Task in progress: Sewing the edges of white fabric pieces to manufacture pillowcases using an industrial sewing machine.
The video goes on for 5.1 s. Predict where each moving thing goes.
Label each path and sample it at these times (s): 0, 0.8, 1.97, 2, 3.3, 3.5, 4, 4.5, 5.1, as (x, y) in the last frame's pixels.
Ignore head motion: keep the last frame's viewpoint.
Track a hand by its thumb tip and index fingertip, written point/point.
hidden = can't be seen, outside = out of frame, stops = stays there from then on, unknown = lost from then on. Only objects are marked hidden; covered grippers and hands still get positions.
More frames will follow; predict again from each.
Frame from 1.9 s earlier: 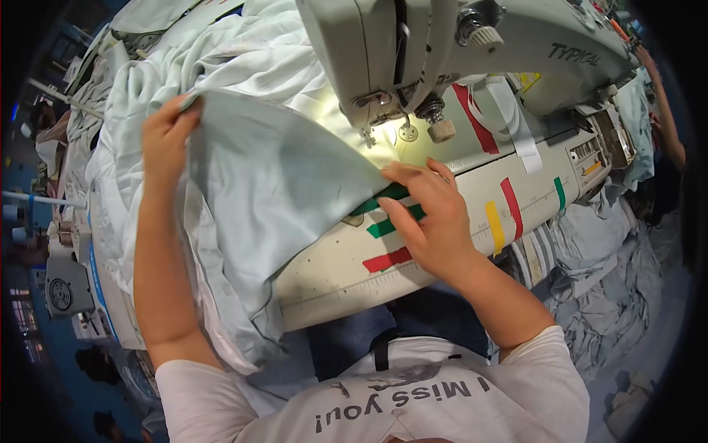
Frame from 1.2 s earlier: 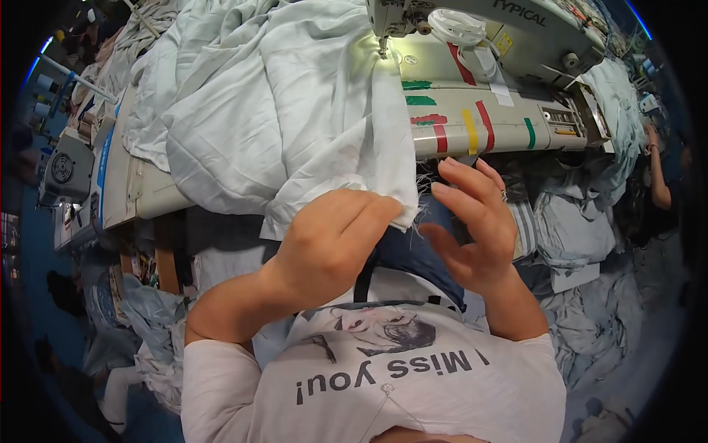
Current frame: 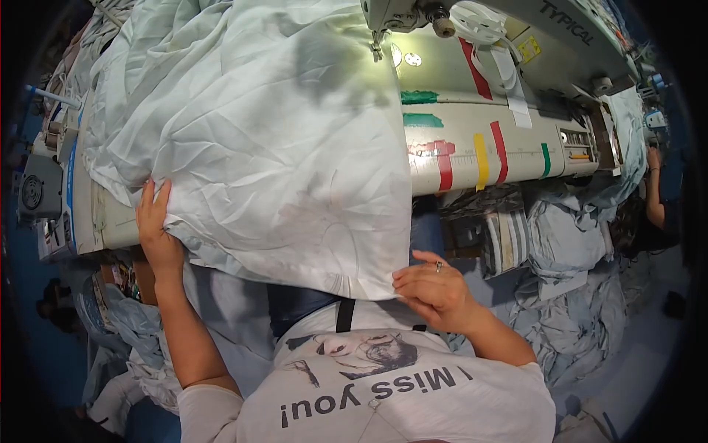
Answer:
white fabric pillowcase piece: (282, 166) (296, 116) (325, 113) (325, 114) (296, 67) (295, 65) (296, 60) (304, 58) (294, 71)
left hand: (162, 213)/(163, 180) (168, 128)/(181, 91) (274, 136)/(280, 93) (273, 135)/(280, 93) (484, 96)/(489, 93) (481, 97)/(486, 96) (515, 97)/(522, 88) (513, 102)/(517, 103) (408, 123)/(423, 114)
right hand: (405, 296)/(403, 294) (420, 229)/(416, 221) (418, 195)/(414, 175) (418, 194)/(414, 175) (405, 189)/(402, 177) (405, 190)/(401, 179) (403, 191)/(396, 180) (400, 190)/(400, 179) (406, 192)/(404, 179)

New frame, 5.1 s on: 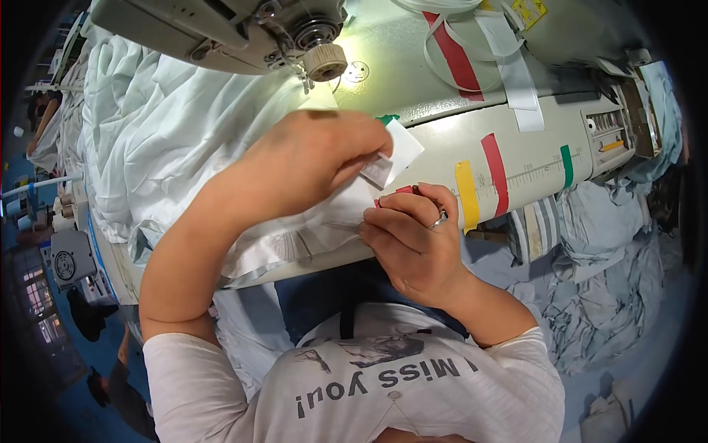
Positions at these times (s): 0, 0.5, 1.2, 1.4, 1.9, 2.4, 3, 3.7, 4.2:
white fabric pillowcase piece: (216, 144) (223, 134) (234, 153) (220, 141) (241, 187) (241, 185) (240, 133) (207, 134) (211, 126)
small white care label: (394, 153) (399, 164) (404, 143) (359, 141) (302, 97) (301, 92) (263, 56) stops
left hand: (361, 166)/(376, 152) (389, 151)/(403, 146) (380, 186)/(393, 163) (343, 161)/(348, 148) (301, 121)/(307, 105) (303, 110)/(308, 98) (259, 153)/(249, 107) (317, 191)/(325, 153) (402, 112)/(418, 90)
right hand: (378, 242)/(369, 233) (380, 249)/(375, 232) (383, 245)/(370, 234) (385, 242)/(373, 230) (394, 245)/(379, 231) (396, 234)/(382, 224) (377, 201)/(362, 189) (364, 164)/(348, 157) (374, 183)/(346, 165)

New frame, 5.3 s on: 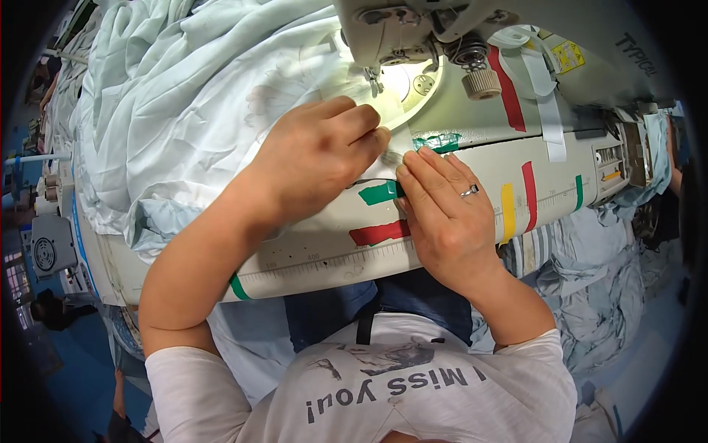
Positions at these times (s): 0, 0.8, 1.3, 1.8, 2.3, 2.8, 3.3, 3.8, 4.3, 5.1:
white fabric pillowcase piece: (238, 122) (246, 118) (250, 104) (249, 104) (240, 118) (226, 100) (217, 70) stops
coiled narrow white ribbon: (426, 100) (409, 119) (427, 118) (428, 115) (401, 119) (389, 96) (393, 76) (384, 73) (408, 73) (391, 74)
left hand: (360, 153)/(374, 137) (356, 160)/(378, 134) (351, 155)/(372, 136) (350, 156)/(372, 134) (356, 161)/(375, 136) (350, 137)/(370, 115) (342, 112)/(365, 96) (340, 105)/(361, 91) (341, 105)/(363, 91) (336, 101)/(359, 88)
right hand: (411, 202)/(406, 171) (427, 184)/(431, 137) (442, 169)/(460, 120) (464, 160)/(480, 118) (436, 174)/(442, 125) (419, 156)/(427, 105) (415, 142)/(428, 88) (433, 119)/(443, 82) (462, 76)/(467, 65) (459, 96)/(462, 88)

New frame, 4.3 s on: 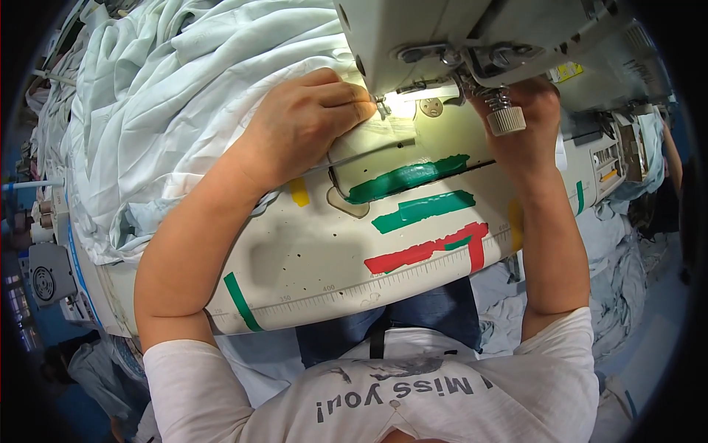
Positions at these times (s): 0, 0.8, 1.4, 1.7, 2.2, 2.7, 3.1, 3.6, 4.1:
white fabric pillowcase piece: (216, 94) (216, 89) (198, 113) (198, 113) (207, 176) (177, 199) (154, 254) (159, 343) (296, 256)
coiled narrow white ribbon: (426, 95) (409, 97) hidden hidden hidden hidden hidden (530, 66) (530, 66)
left hand: (347, 123)/(369, 108) (341, 119)/(365, 105) (305, 124)/(324, 96) (229, 286)/(206, 245) (198, 254)/(184, 233) (144, 292)/(142, 288) (140, 339)/(135, 334) (195, 397)/(194, 413) (288, 152)/(291, 123)
right hand: (470, 91)/(475, 80) (466, 111)/(470, 103) (473, 126)/(472, 116) (475, 181)/(475, 171) (471, 245)/(469, 239) (468, 260)/(470, 254) (455, 272)/(457, 267) (293, 353)/(244, 362) (422, 352)/(404, 352)

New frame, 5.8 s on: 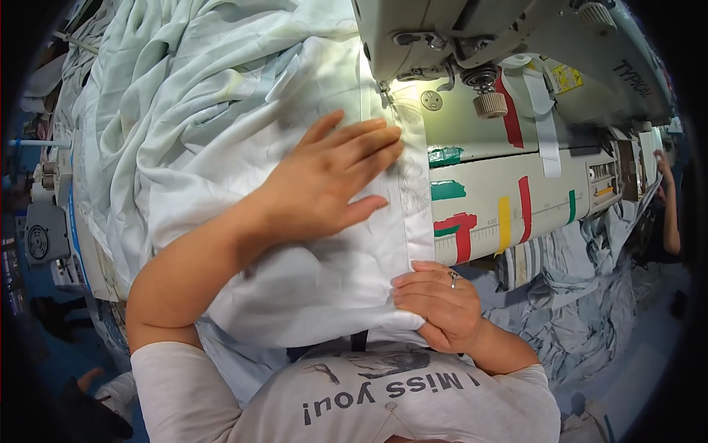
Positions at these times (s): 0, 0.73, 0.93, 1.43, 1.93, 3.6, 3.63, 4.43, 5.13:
white fabric pillowcase piece: (299, 188) (306, 215) (313, 217) (297, 195) (287, 165) (281, 154) (270, 159) (280, 126) (285, 120)
left hand: (374, 199)/(395, 151) (418, 133)/(428, 121) (404, 136)/(408, 129) (370, 198)/(398, 160) (371, 189)/(392, 140) (327, 13)/outside (332, 7)/outside (351, 135)/(370, 109) unknown
right hand: (411, 312)/(400, 303) (412, 318)/(392, 302) (414, 321)/(393, 305) (420, 323)/(403, 308) (420, 281)/(398, 263) (431, 230)/(402, 222) (432, 228)/(402, 219) (426, 173)/(402, 161) (442, 183)/(416, 174)

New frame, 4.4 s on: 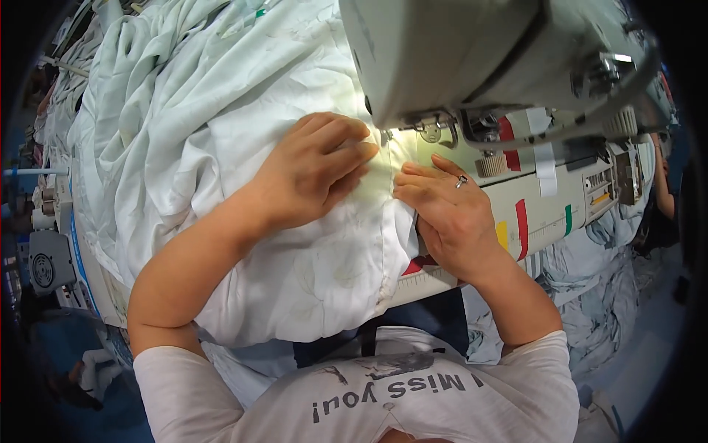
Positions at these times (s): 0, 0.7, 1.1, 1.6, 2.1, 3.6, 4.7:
white fabric pillowcase piece: (282, 166) (285, 153) (294, 143) (289, 141) (275, 178) (256, 118) (245, 113)
right hand: (426, 205)/(403, 196) (441, 213)/(416, 207) (443, 214)/(416, 209) (439, 226)/(415, 219) (490, 117)/(487, 107) (421, 179)/(411, 154) (443, 147)/(443, 127)

